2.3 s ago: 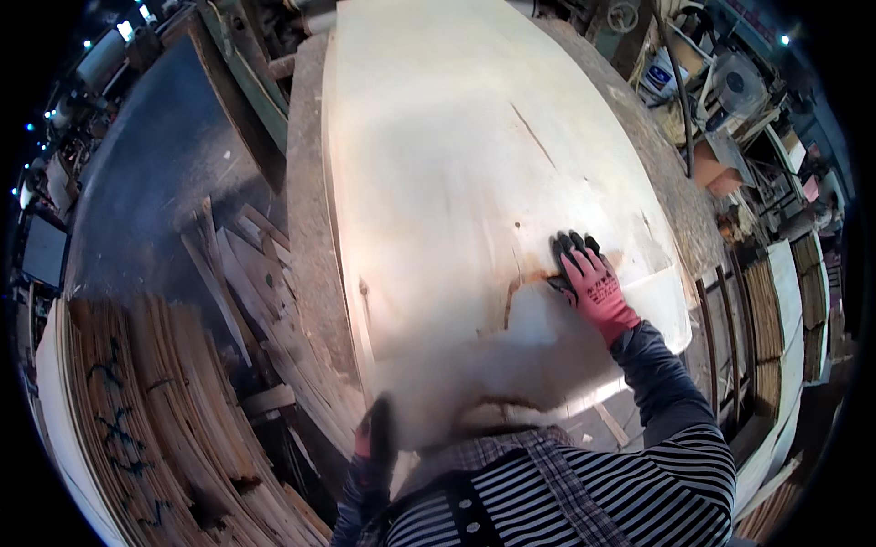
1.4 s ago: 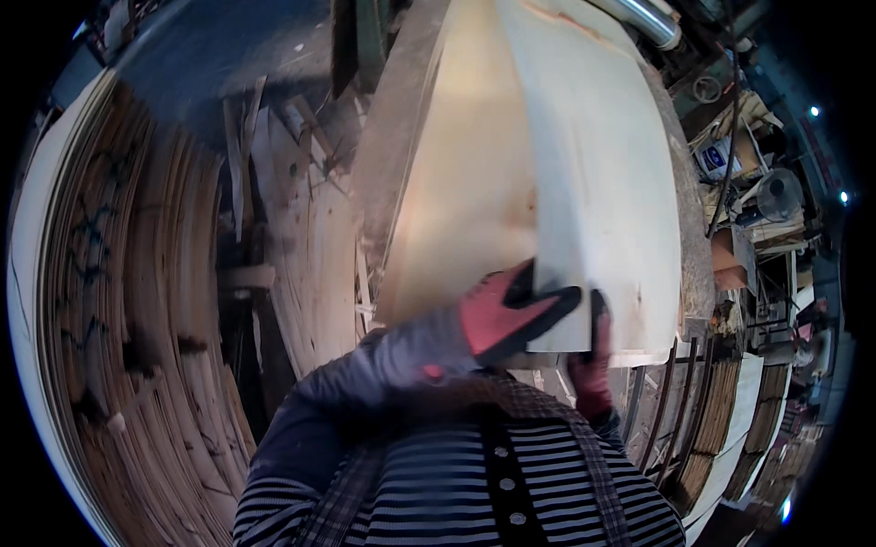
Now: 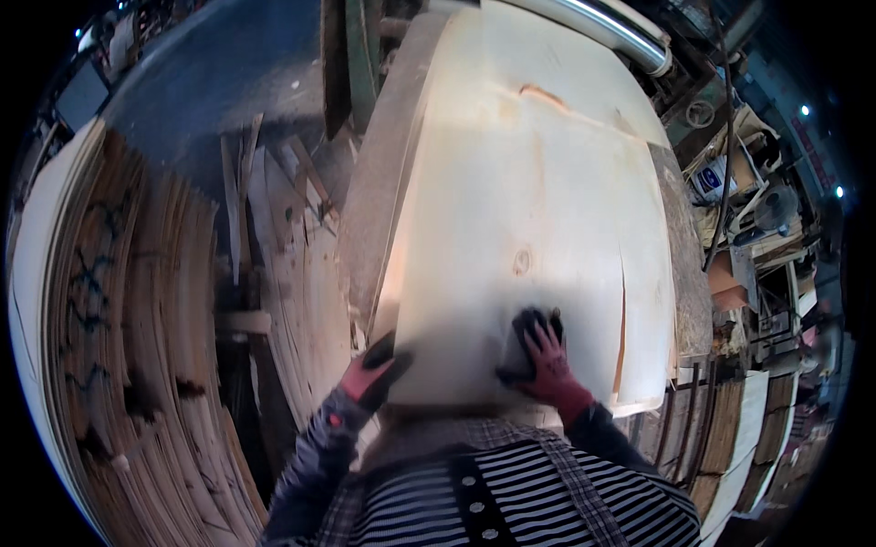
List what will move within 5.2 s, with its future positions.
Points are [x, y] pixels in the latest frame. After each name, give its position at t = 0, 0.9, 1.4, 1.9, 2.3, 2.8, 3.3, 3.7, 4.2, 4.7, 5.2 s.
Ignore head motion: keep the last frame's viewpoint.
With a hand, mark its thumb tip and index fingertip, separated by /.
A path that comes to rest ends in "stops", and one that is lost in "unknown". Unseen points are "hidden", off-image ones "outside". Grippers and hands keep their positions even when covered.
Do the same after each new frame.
pale veneer sheet with split: [534, 232] [566, 145] [569, 80] [574, 79] hidden hidden hidden hidden hidden hidden hidden
pale veneer sheet with small knots: hidden [511, 358] [511, 358] [532, 242] [521, 274] [564, 226] [606, 119] [594, 55] [594, 55] hidden hidden
pale veneer sheet with thin cracks: hidden hidden hidden hidden hidden hidden [512, 310] [539, 225] [581, 247] [558, 177] [566, 101]
left hand: [408, 361]/[409, 339] [422, 378]/[391, 340] [393, 358]/[374, 330] [427, 329]/[425, 320] [387, 351]/[364, 321] [388, 354]/[360, 320] [381, 358]/[371, 328] [407, 376]/[410, 359] [492, 464]/[507, 432] [361, 322]/[376, 305] [379, 381]/[360, 362]
right hand: [509, 379]/[524, 325] [569, 325]/[585, 279] [532, 156]/[551, 131] [504, 406]/[531, 360] [493, 432]/[523, 394] [511, 339]/[544, 309] [517, 211]/[546, 190] [489, 311]/[502, 254] [591, 436]/[606, 414] [562, 341]/[573, 306] [560, 182]/[571, 154]

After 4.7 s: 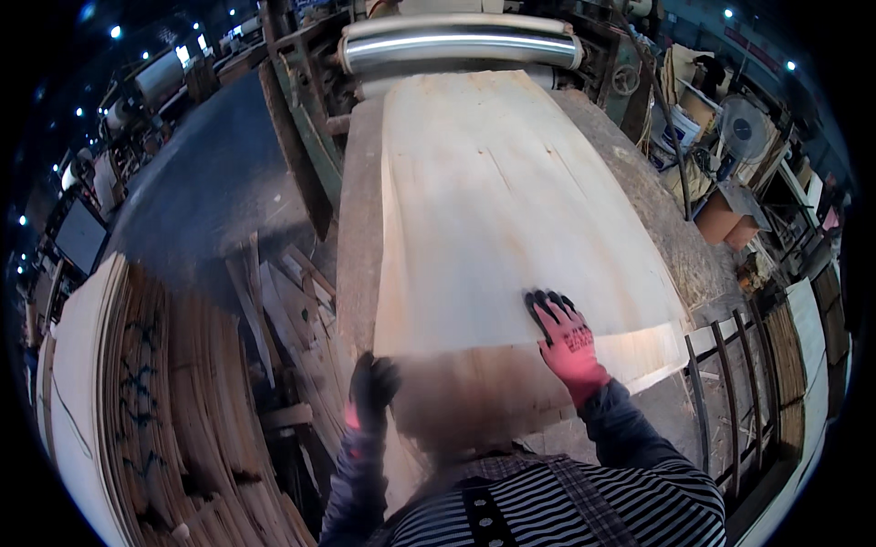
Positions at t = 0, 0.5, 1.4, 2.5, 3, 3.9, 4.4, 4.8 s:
pale veneer sheet with thin cracks: [500, 205] [493, 136] hidden hidden hidden hidden hidden hidden
pale wood veneer sheet: [493, 383] [493, 383] [477, 309] [440, 240] [490, 125] [489, 81] hidden hidden
pale wood veneer sheet: hidden hidden hidden [473, 416] [473, 416] [519, 267] [524, 158] [511, 117]
left hand: [364, 371]/[377, 357] [404, 426]/[386, 415] [414, 422]/[393, 393] [424, 392]/[408, 354] [412, 406]/[394, 389] [433, 448]/[430, 398] [399, 406]/[385, 393] [410, 417]/[389, 386]
right hand: [542, 339]/[538, 305] [506, 209]/[505, 181] [533, 420]/[540, 385] [540, 389]/[535, 352] [495, 214]/[498, 189] [578, 461]/[581, 426] [533, 279]/[534, 252] [488, 228]/[497, 195]

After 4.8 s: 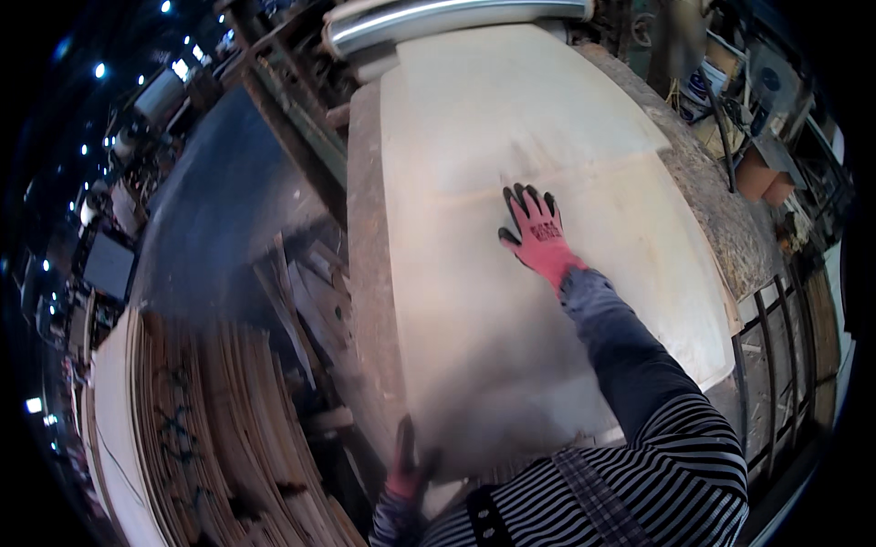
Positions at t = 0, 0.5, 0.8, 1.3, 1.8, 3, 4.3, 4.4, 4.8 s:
pale wood veneer sheet: [513, 103] [447, 158] hidden hidden hidden hidden hidden hidden hidden
pale veneer sheet with brown streak: [534, 301] [535, 303] [517, 296] [504, 160] [497, 97] hidden hidden hidden hidden
pale wood veneer sheet: hidden hidden hidden [529, 369] [529, 369] [491, 200] [421, 102] hidden hidden
pale wood veneer sheet: hidden hidden hidden hidden hidden [530, 390] [507, 320] [503, 262] [484, 169]
left hand: [435, 452]/[411, 421] [468, 457]/[460, 419] [436, 444]/[443, 426] [451, 447]/[446, 428] [452, 448]/[448, 427] [442, 435]/[432, 417] [444, 433]/[426, 395] [444, 425]/[413, 406] [436, 427]/[424, 414]
right hand: [506, 232]/[513, 192] [570, 455]/[580, 407] [584, 438]/[597, 402] [538, 298]/[540, 263] [496, 286]/[504, 239] [568, 326]/[559, 293] [603, 431]/[615, 394] [593, 416]/[596, 377] [534, 284]/[535, 249]

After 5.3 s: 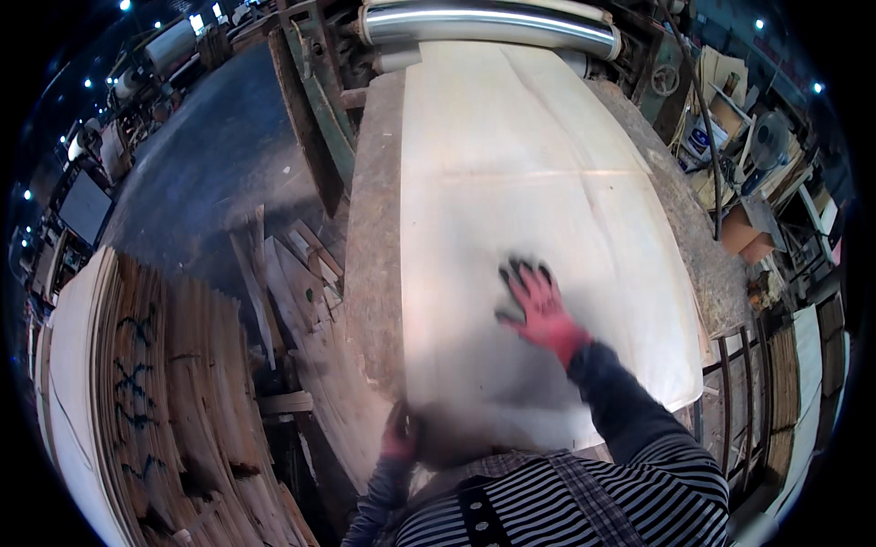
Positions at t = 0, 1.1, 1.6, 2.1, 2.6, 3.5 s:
pale wood veneer sheet: [534, 280] [548, 208] [545, 140] [520, 89] hidden hidden
veneer sheet with tan bands: hidden [540, 400] [540, 400] [545, 290] [557, 278] [536, 217]
left hand: [420, 421]/[402, 400] [457, 420]/[440, 394] [437, 405]/[428, 389] [443, 404]/[443, 386] [476, 401]/[495, 387] [454, 363]/[421, 327]
right hand: [504, 317]/[510, 271] [560, 354]/[567, 318] [536, 239]/[555, 207] [537, 451]/[555, 408] [540, 472]/[564, 424] [513, 405]/[512, 370]

